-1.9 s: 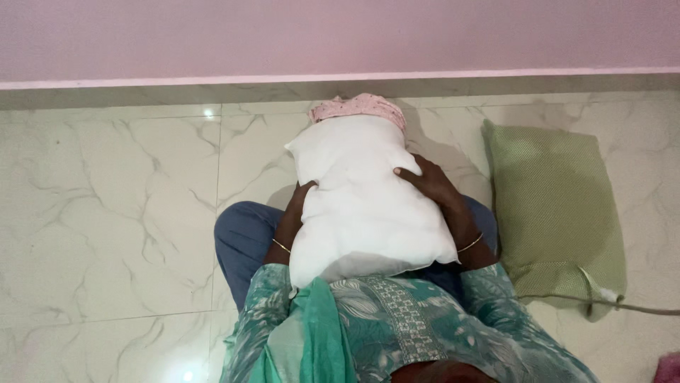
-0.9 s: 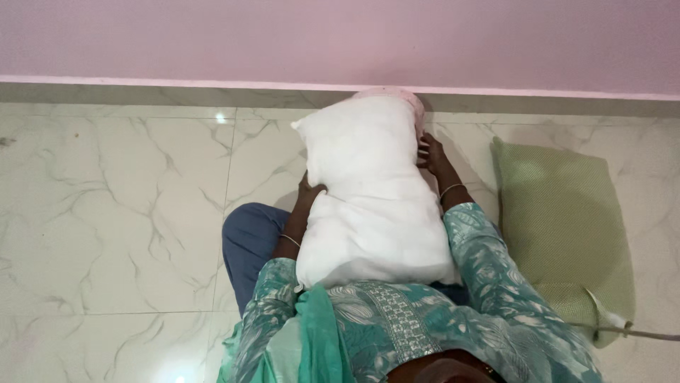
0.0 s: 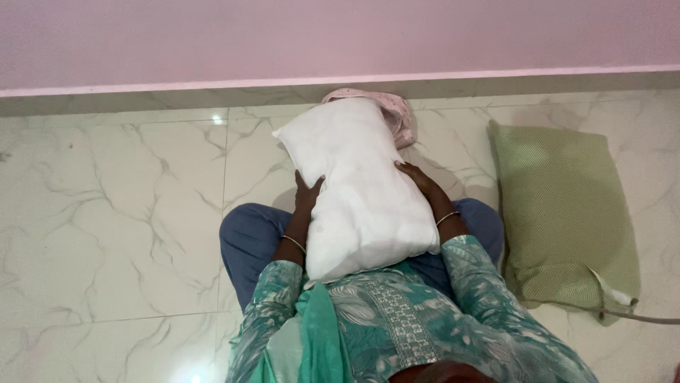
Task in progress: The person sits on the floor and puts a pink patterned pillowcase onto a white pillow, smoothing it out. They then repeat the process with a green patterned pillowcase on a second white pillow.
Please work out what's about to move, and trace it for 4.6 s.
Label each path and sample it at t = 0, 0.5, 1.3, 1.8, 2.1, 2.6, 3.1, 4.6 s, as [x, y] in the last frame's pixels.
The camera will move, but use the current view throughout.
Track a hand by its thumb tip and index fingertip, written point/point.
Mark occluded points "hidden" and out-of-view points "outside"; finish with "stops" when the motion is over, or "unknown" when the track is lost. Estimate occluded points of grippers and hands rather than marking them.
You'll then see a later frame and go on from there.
white pillow: [359, 187] [358, 191] [369, 194] [366, 195] [365, 194] [367, 193] [367, 216] [305, 145]
left hand: [327, 175]/[294, 168] [325, 179]/[293, 172] [312, 170]/[310, 181] [315, 169]/[316, 182] [315, 169]/[314, 183] [303, 171]/[309, 167] [292, 177]/[300, 162] [225, 183]/[223, 165]
right hand: [410, 157]/[398, 161] [409, 158]/[396, 163] [424, 153]/[406, 159] [425, 168]/[404, 172] [426, 172]/[403, 177] [430, 173]/[404, 177] [433, 171]/[402, 176] [381, 177]/[386, 154]

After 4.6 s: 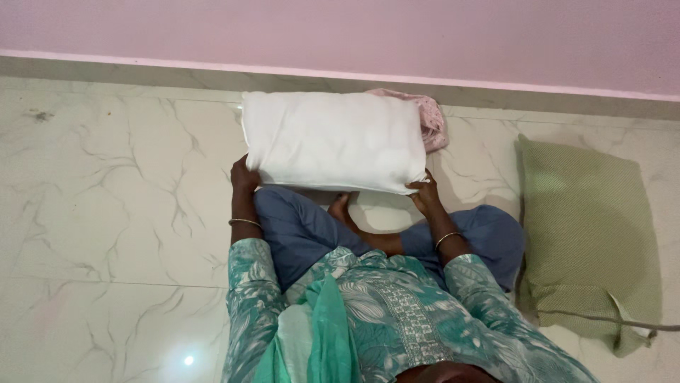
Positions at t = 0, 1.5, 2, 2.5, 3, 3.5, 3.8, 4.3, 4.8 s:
white pillow: [335, 141] [388, 140] [401, 128] [372, 139] [363, 143] [381, 134] stops
pink patterned pillowcase: [428, 117] [428, 117] [428, 117] [428, 117] [480, 140] [497, 111] [429, 158] [412, 176] [418, 168]
left hand: [251, 170]/[251, 152] [340, 195]/[339, 155] [343, 190]/[331, 142] [324, 183]/[317, 148] [324, 184]/[317, 148] [346, 187]/[331, 152] [366, 158]/[352, 137] [378, 143]/[363, 127] [360, 114]/[361, 114]
right hand: [405, 181]/[413, 159] [431, 166]/[457, 149] [429, 170]/[432, 162] [448, 177]/[441, 161] [480, 155]/[490, 144] [540, 37]/[529, 31] [465, 102]/[465, 101] [440, 180]/[446, 170] [492, 145]/[488, 146]

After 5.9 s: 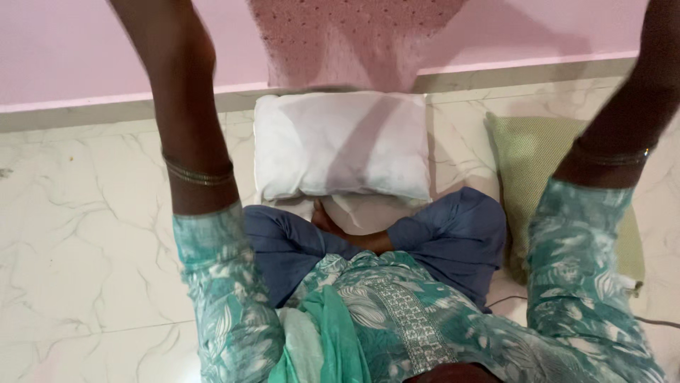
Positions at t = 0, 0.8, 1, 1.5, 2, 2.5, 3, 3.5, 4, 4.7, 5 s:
pink patterned pillowcase: [345, 37] [363, 173] [361, 187] [357, 151] [350, 144] [355, 148] [351, 153] [353, 160] [350, 159] [353, 86] [349, 136]
left hand: outside [297, 232]/[296, 230] [294, 263]/[295, 259] [275, 132]/[275, 138] [286, 163]/[282, 166] [298, 179]/[282, 166] [302, 165]/[286, 143] [325, 155]/[308, 134] [296, 154]/[285, 169] [278, 115]/[275, 119] [291, 150]/[277, 163]
right hand: outside [458, 237]/[455, 233] [457, 256]/[463, 254] [442, 133]/[438, 132] [428, 147]/[427, 144] [419, 169]/[427, 166] [406, 163]/[419, 142] [388, 132]/[402, 112] [397, 142]/[414, 136] [429, 97]/[439, 89] [409, 139]/[414, 148]

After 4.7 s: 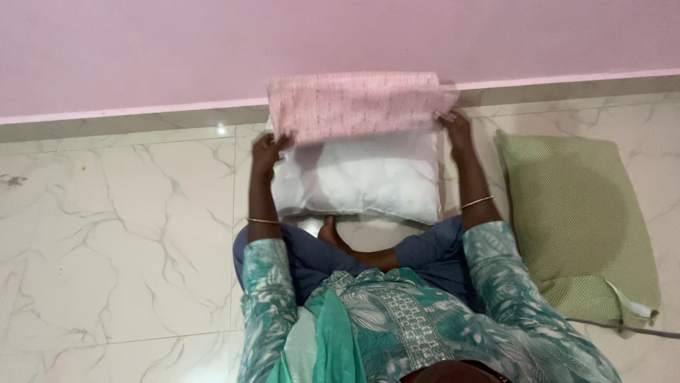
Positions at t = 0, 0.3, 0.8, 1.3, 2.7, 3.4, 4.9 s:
pink patterned pillowcase: [359, 106] [355, 154] [361, 147] [368, 153] [367, 164] [378, 161] [391, 165]
left hand: [286, 134]/[283, 137] [299, 167]/[285, 180] [291, 145]/[288, 149] [307, 153]/[299, 136] [326, 175]/[315, 160] [327, 140]/[311, 115] [349, 181]/[333, 158]
right hand: [435, 116]/[446, 108] [416, 157]/[421, 166] [428, 142]/[433, 146] [427, 149]/[437, 135] [403, 149]/[420, 131] [359, 153]/[355, 141] [376, 178]/[387, 155]

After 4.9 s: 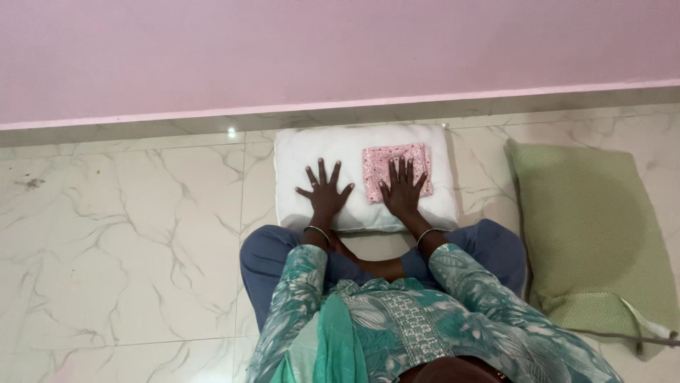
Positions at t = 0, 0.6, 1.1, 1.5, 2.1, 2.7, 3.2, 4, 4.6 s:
white pillow: [363, 179] [354, 173] [356, 173] [357, 168] [337, 168] [247, 186] [259, 182] [393, 166] [395, 165]
pink patterned pillowcase: [395, 170] [385, 163] [390, 164] [389, 162] [371, 154] [275, 168] [294, 165] [434, 156] [399, 155]
left hand: [354, 186]/[338, 162] [343, 181]/[325, 160] [375, 171]/[369, 148] [373, 172]/[365, 147] [296, 181]/[272, 157] [215, 219]/[178, 205] [237, 213]/[203, 197] [344, 188]/[331, 164] [326, 172]/[322, 163]
right hand: [381, 183]/[391, 160] [369, 172]/[378, 149] [379, 163]/[387, 141] [380, 164]/[391, 140] [405, 165]/[417, 159] [311, 173]/[323, 156] [330, 179]/[341, 154] [455, 164]/[464, 165] [343, 185]/[342, 168]

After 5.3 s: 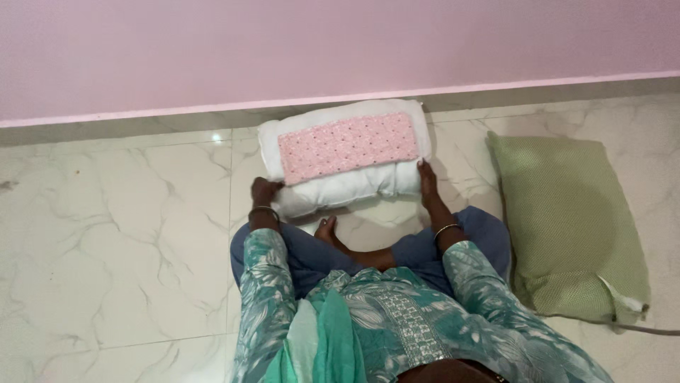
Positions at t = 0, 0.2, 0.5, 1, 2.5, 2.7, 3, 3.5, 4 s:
white pillow: [346, 157] [314, 158] [314, 158] [380, 158] stops
pink patterned pillowcase: [347, 148] [314, 148] [314, 149] [384, 146] [380, 141] [379, 142] [378, 145] stops
left hand: [289, 181]/[270, 186] [252, 186]/[237, 186] [250, 186]/[240, 186] [309, 177]/[307, 169] [299, 170]/[298, 160] [299, 171]/[298, 162] [297, 173]/[295, 163] [321, 179]/[290, 153] [326, 205]/[307, 160]
right hand: [417, 157]/[418, 152] [387, 163]/[388, 155] [382, 169]/[392, 154] [444, 180]/[452, 168] [451, 170]/[458, 160] [451, 171]/[456, 161] [449, 176]/[451, 169] [448, 158]/[468, 154] [442, 158]/[452, 154]

